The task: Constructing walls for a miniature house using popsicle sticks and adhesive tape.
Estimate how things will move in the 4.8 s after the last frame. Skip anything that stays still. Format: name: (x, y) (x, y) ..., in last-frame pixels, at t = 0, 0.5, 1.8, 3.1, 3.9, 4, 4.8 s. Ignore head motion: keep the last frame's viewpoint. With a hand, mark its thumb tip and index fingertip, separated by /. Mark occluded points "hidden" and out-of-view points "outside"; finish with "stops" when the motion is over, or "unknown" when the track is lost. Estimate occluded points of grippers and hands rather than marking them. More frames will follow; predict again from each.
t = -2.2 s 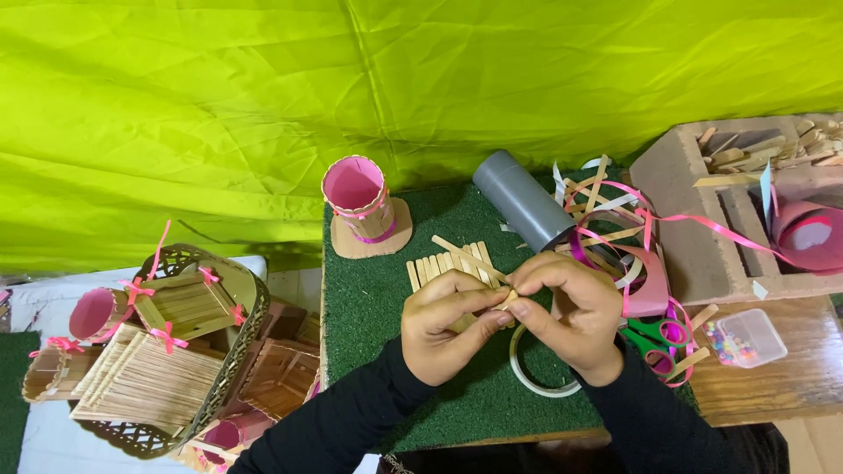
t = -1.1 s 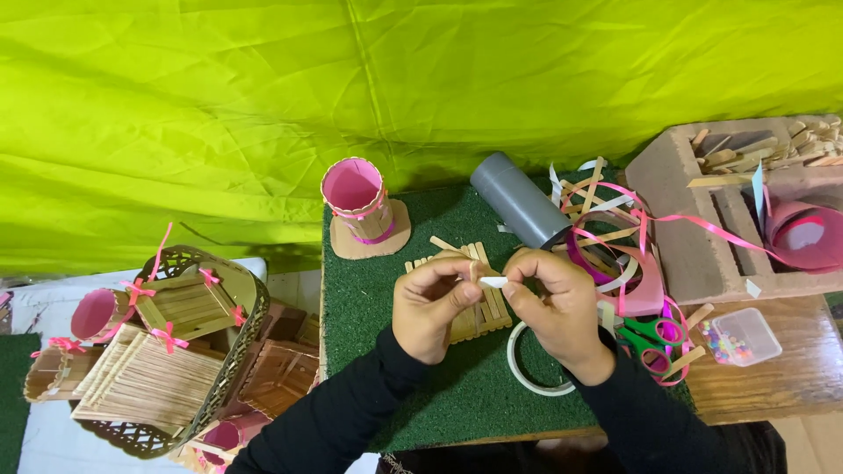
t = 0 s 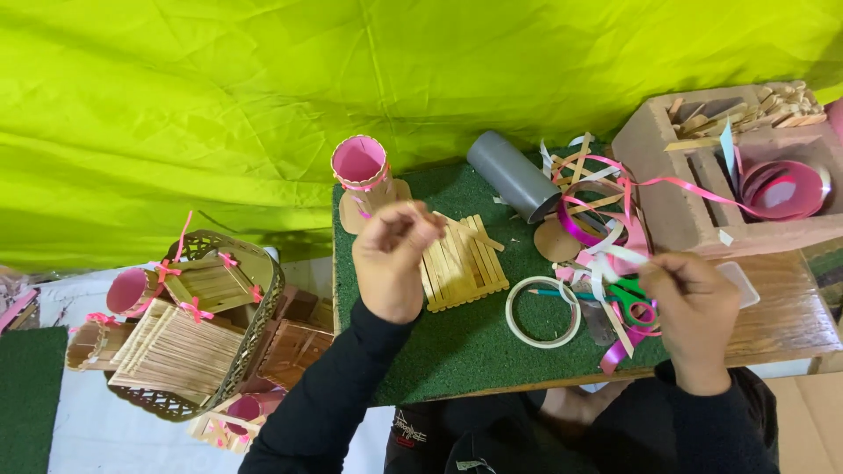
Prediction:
single popsicle stick: (432, 221) (488, 254) (427, 237) (426, 233) (424, 248) stops
left hand: (431, 232)/(420, 209) (492, 263)/(481, 259) (386, 284)/(388, 274) (386, 280)/(387, 258) (388, 271)/(398, 262) (393, 275)/(398, 264) (403, 290)/(400, 275)
right hand: (651, 274)/(649, 262) (544, 266)/(546, 262) (461, 198)/(460, 203) (458, 199)/(459, 204) (447, 211)/(450, 215) stops

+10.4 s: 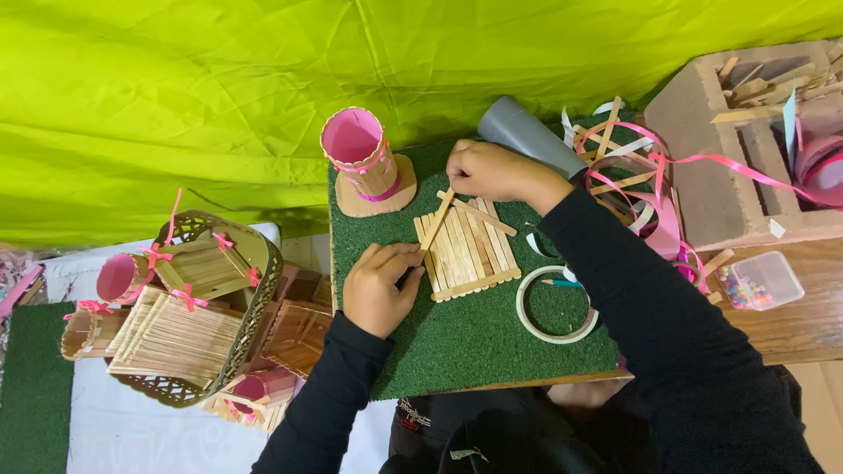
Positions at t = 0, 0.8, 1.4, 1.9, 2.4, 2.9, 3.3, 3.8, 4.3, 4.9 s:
right hand: (459, 187)/(468, 189) (458, 187)/(467, 188) (458, 187)/(467, 190) (457, 188)/(471, 188) (455, 187)/(470, 187) (453, 188)/(470, 186) (452, 190)/(471, 186) (454, 191)/(467, 187) (455, 188)/(450, 192) (459, 229)/(439, 212)

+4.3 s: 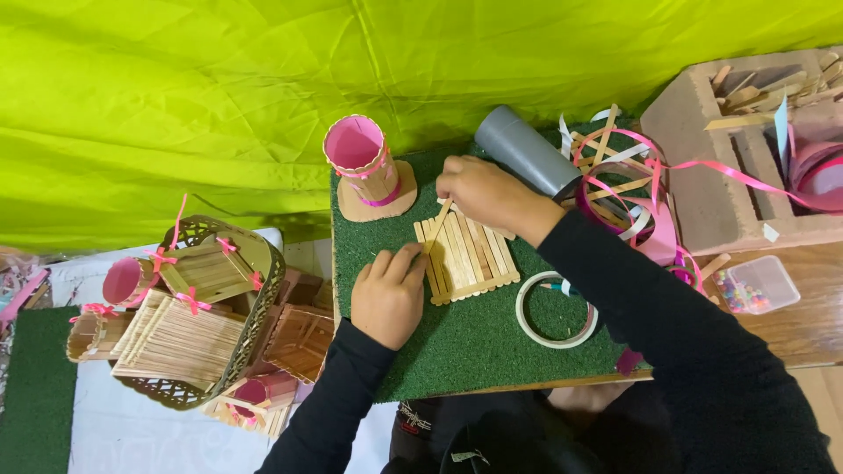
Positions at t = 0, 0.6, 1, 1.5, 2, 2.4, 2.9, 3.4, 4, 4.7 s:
left hand: (417, 268)/(424, 257) (414, 272)/(426, 254) (423, 271)/(427, 260) (426, 268)/(421, 248) (442, 271)/(429, 249) (437, 268)/(428, 250) (438, 270)/(429, 250) (436, 268)/(426, 246) (443, 267)/(432, 242) (445, 269)/(432, 240)
right hand: (456, 194)/(451, 198) (459, 234)/(439, 217) (461, 239)/(438, 219) (491, 205)/(451, 195) (479, 211)/(452, 208) (502, 217)/(502, 225) (501, 224)/(501, 223) (496, 222)/(483, 222) (485, 215)/(456, 209) (484, 212)/(454, 208)

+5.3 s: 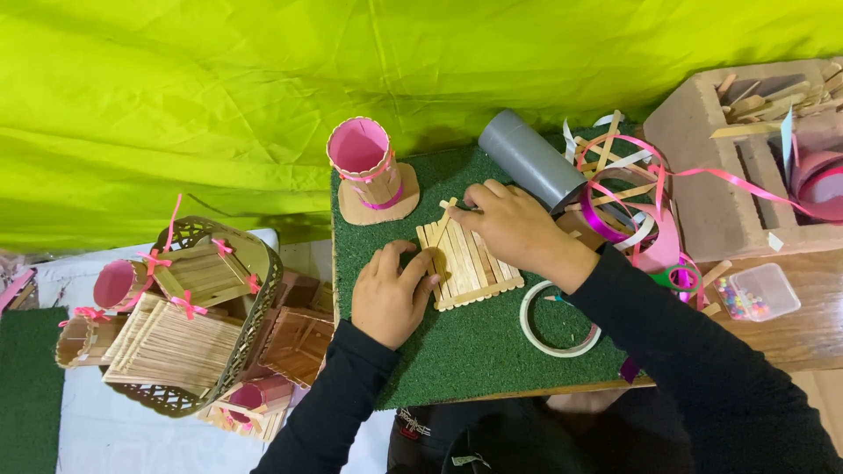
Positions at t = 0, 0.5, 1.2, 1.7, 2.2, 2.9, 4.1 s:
left hand: (440, 273)/(430, 250) (434, 269)/(429, 245) (444, 294)/(421, 277) (442, 297)/(422, 276) (442, 296)/(423, 276) (441, 327)/(433, 311) (448, 320)/(441, 287)
right hand: (484, 220)/(453, 213) (483, 218)/(459, 216) (529, 286)/(535, 272) (526, 289)/(534, 275) (526, 274)/(537, 246) (515, 274)/(526, 240) (523, 252)/(534, 214)

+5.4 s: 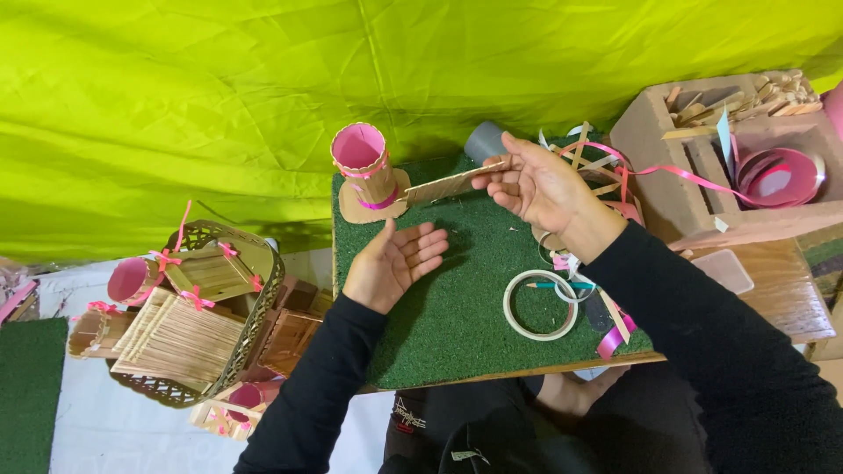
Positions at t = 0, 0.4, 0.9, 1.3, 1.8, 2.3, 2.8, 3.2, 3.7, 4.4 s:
popsicle stick wall panel: (454, 183) (449, 239) (453, 244) (453, 243) (450, 242) (453, 229) (450, 224) (450, 222) (445, 218) (443, 221)
left hand: (386, 215)/(431, 223) (420, 248)/(433, 240) (434, 263)/(434, 245) (434, 263)/(433, 246) (430, 261)/(429, 244) (429, 244)/(433, 235) (425, 239)/(429, 232) (427, 236)/(428, 232) (421, 237)/(422, 234) (423, 239)/(420, 234)
right hand: (508, 133)/(491, 165) (501, 240)/(491, 238) (478, 204)/(482, 190) (470, 221)/(486, 181) (467, 221)/(486, 184) (474, 208)/(473, 194) (474, 198)/(473, 190) (476, 188)/(474, 188) (483, 239)/(467, 236) (448, 252)/(443, 249)

